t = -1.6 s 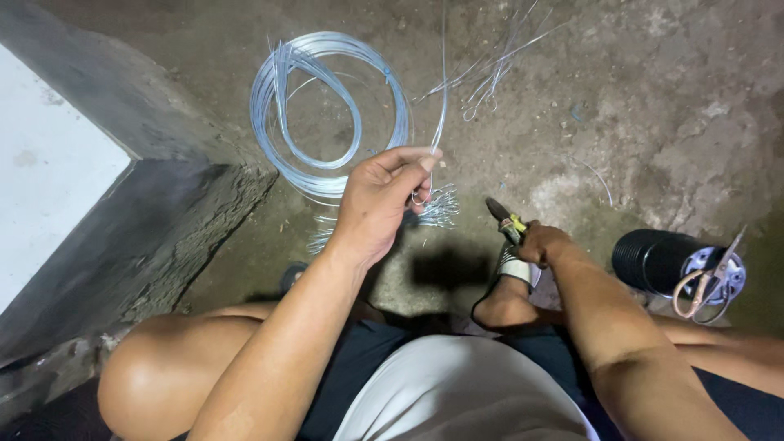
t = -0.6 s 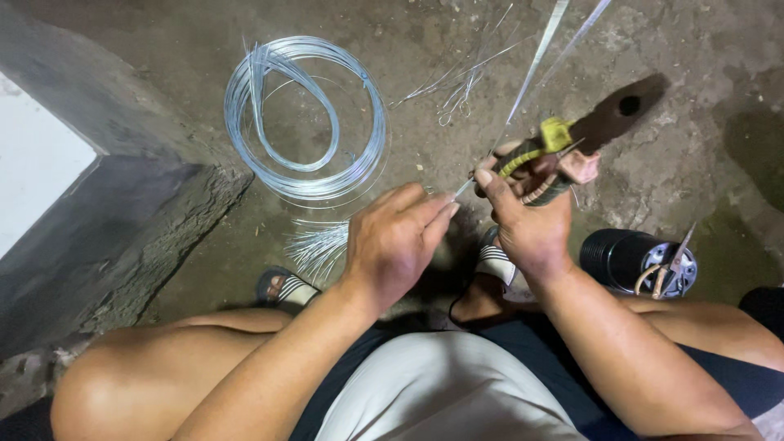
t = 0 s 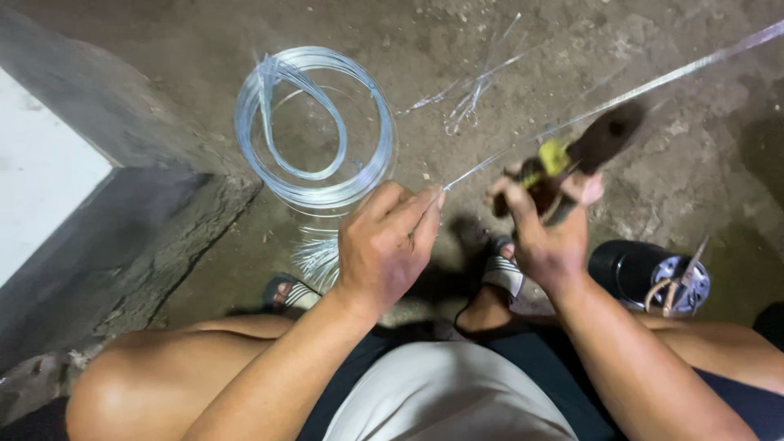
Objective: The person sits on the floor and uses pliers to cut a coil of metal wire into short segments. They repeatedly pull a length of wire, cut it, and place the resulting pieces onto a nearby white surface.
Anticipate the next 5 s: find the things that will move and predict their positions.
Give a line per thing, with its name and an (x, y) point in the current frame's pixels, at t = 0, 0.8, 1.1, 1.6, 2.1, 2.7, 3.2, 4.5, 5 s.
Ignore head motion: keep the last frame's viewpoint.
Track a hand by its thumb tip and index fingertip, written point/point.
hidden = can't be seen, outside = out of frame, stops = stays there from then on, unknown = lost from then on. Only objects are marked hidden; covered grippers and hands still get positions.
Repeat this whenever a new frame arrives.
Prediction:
pliers with yellow and pink handles: (570, 165) (461, 232) (460, 234) (457, 236) (455, 236) (458, 239) (460, 239) stops
thin looped wire piece: (582, 116) (533, 96) (515, 98) (482, 102) (468, 107) (464, 114) (467, 114) (475, 116) (475, 115)
left hand: (438, 204)/(435, 191) (409, 199)/(404, 190) (408, 201)/(404, 195) (406, 201)/(403, 189) (405, 199)/(403, 195) (411, 203)/(416, 204) (409, 206)/(421, 204) (402, 213)/(419, 216) (403, 213)/(419, 218)
right hand: (510, 189)/(516, 173) (458, 272)/(451, 252) (458, 272)/(452, 250) (454, 275)/(448, 251) (450, 277)/(438, 250) (451, 273)/(448, 257) (450, 277)/(439, 247) (452, 268)/(447, 238) (458, 266)/(448, 234)

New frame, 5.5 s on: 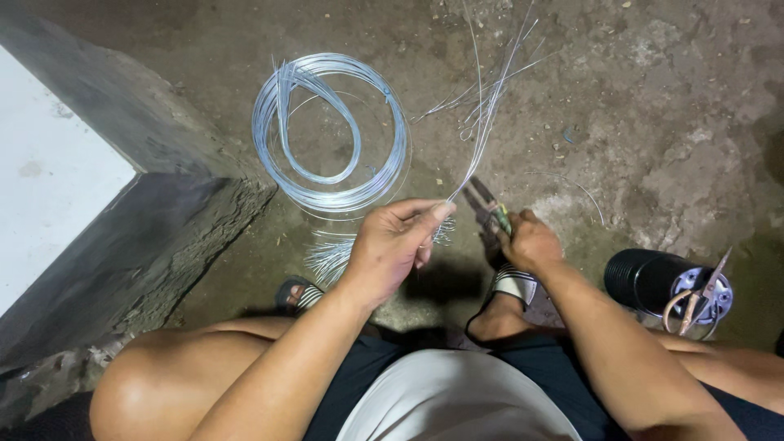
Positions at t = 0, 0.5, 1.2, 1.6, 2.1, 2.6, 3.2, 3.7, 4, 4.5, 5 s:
pliers with yellow and pink handles: (497, 213) (498, 243) (497, 246) stops
thin looped wire piece: (483, 135) (551, 132) (591, 132) (557, 161) (536, 165) (511, 183) (519, 109) hidden hidden hidden hidden
bundle of looped wire segments: (337, 255) (337, 255) (337, 255) (337, 255) (337, 255) (337, 255) (337, 255) (337, 255) (374, 219) (373, 209) (249, 221)
left hand: (444, 214)/(453, 210) (446, 221)/(446, 214) (463, 231)/(474, 237) (457, 239)/(465, 246) (451, 219)/(450, 222) (442, 231)/(441, 229) (415, 199)/(400, 176) (387, 161)/(374, 130) (374, 153)/(361, 122) (355, 154)/(345, 131) (368, 167)/(368, 164)
right hand: (495, 229)/(507, 213) (512, 274)/(515, 255) (496, 197)/(487, 196) (607, 118)/(592, 120) (489, 178)/(476, 182) (529, 166)/(514, 166) (496, 135)/(495, 143) (421, 211)/(410, 188) (404, 237)/(399, 224) (434, 230)/(425, 221) (375, 191)/(354, 186)

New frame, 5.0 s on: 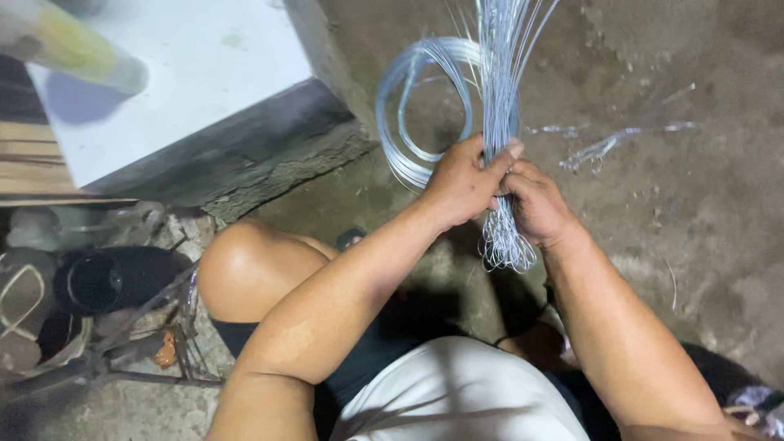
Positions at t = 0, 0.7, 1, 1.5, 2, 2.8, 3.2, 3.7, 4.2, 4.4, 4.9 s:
pliers with yellow and pink handles: (574, 292) (574, 292) (553, 280) (552, 286) (552, 281) (547, 243) (542, 246) (540, 244) stops
bundle of looped wire segments: (500, 129) (171, 35) (166, 39) (157, 66) (156, 73) (155, 67) (185, 56) (193, 49) stops
left hand: (514, 155)/(510, 154) outside (187, 20)/(139, 12) (188, 82)/(143, 51) (185, 135)/(177, 138) (235, 181)/(207, 108) (243, 172)/(184, 87) (171, 94)/(148, 88) (246, 76)/(249, 79) (235, 74)/(235, 79) (212, 74)/(217, 76)
right hand: (501, 182)/(484, 171) (528, 187)/(526, 195) (533, 245)/(549, 251) (533, 312)/(555, 316) (542, 318)/(554, 322) (547, 262)/(558, 276) (546, 266)/(551, 277) stops

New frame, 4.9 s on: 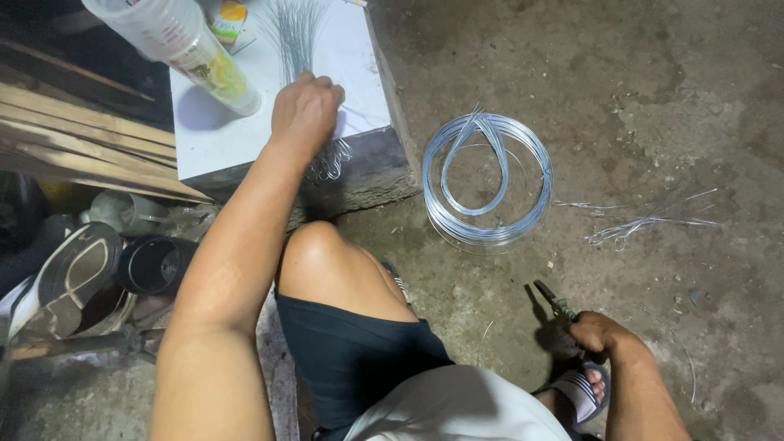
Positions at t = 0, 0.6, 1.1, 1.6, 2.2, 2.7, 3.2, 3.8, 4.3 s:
pliers with yellow and pink handles: (565, 310) (489, 257) (349, 177) (343, 175) (406, 211) (676, 238) outside outside outside
thin looped wire piece: hidden (339, 98) hidden hidden (327, 142) (538, 201) (707, 248) outside (761, 244)
left hand: (329, 102)/(332, 104) (330, 98)/(329, 91) (320, 121)/(321, 107) (312, 170)/(317, 154) (318, 145)/(312, 125) (558, 182)/(567, 167) (626, 270)/(636, 247) (632, 285)/(640, 263) (624, 274)/(626, 259)
right hand: (570, 330)/(575, 342) (498, 273)/(496, 255) (389, 174)/(385, 169) (369, 162)/(369, 163) (435, 212)/(435, 206) (607, 278)/(604, 247) (722, 251)/(746, 238) (717, 260)/(745, 252) (704, 258)/(734, 254)

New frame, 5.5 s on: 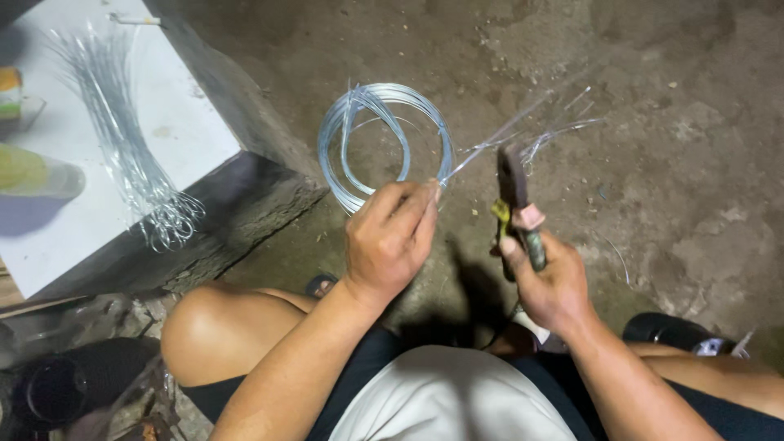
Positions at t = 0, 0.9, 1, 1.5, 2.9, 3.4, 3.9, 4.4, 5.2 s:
pliers with yellow and pink handles: (517, 216) (480, 248) (482, 250) (479, 251) (475, 251) (477, 253) (474, 254) (476, 258) (478, 264)
thin looped wire piece: (508, 125) (567, 104) (536, 123) (560, 122) (517, 115) (507, 120) (502, 122) (507, 126) (513, 143)
left hand: (432, 198)/(432, 183) (427, 211)/(426, 193) (427, 213)/(426, 199) (429, 217)/(429, 201) (430, 211)/(435, 210) (429, 214)/(439, 213) (425, 212)/(438, 216) (421, 215)/(434, 222) (418, 225)/(430, 230)
right hand: (503, 244)/(503, 246) (478, 273)/(481, 258) (480, 273)/(481, 259) (472, 279)/(472, 267) (470, 279)/(471, 265) (468, 275)/(471, 259) (464, 281)/(462, 270) (466, 277)/(466, 260) (465, 279)/(462, 255)

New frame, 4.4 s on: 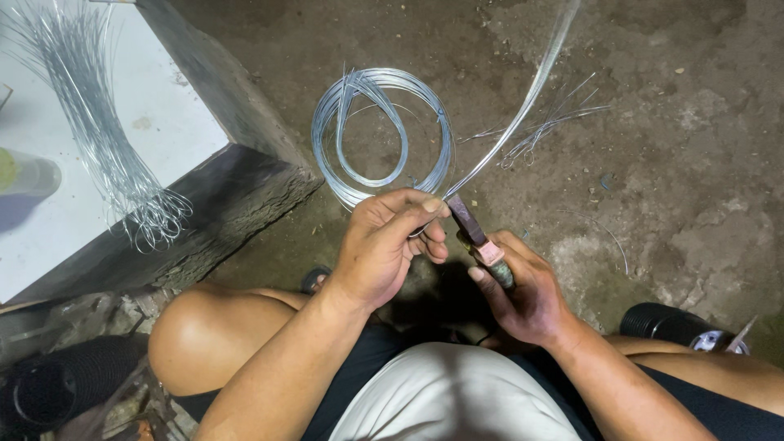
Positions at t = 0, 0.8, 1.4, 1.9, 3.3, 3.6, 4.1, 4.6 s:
pliers with yellow and pink handles: (484, 250) (485, 256) (490, 255) (586, 190) (771, 168) (648, 172) (552, 210) (557, 189)
thin looped wire piece: (523, 111) (528, 130) (538, 130) (553, 147) hidden hidden hidden hidden
left hand: (429, 204)/(443, 212) (426, 215)/(438, 221) (437, 222)/(446, 234) (474, 243)/(484, 233) (483, 191)/(466, 170) (382, 185)/(370, 151) (20, 247)/(5, 242) (27, 245)/(20, 245)
right hand: (473, 269)/(473, 252) (472, 271)/(469, 247) (477, 265)/(475, 243) (532, 222)/(550, 234) (723, 177)/(707, 188) (651, 182)/(625, 184) (568, 190)/(549, 197) (555, 197)/(536, 208)

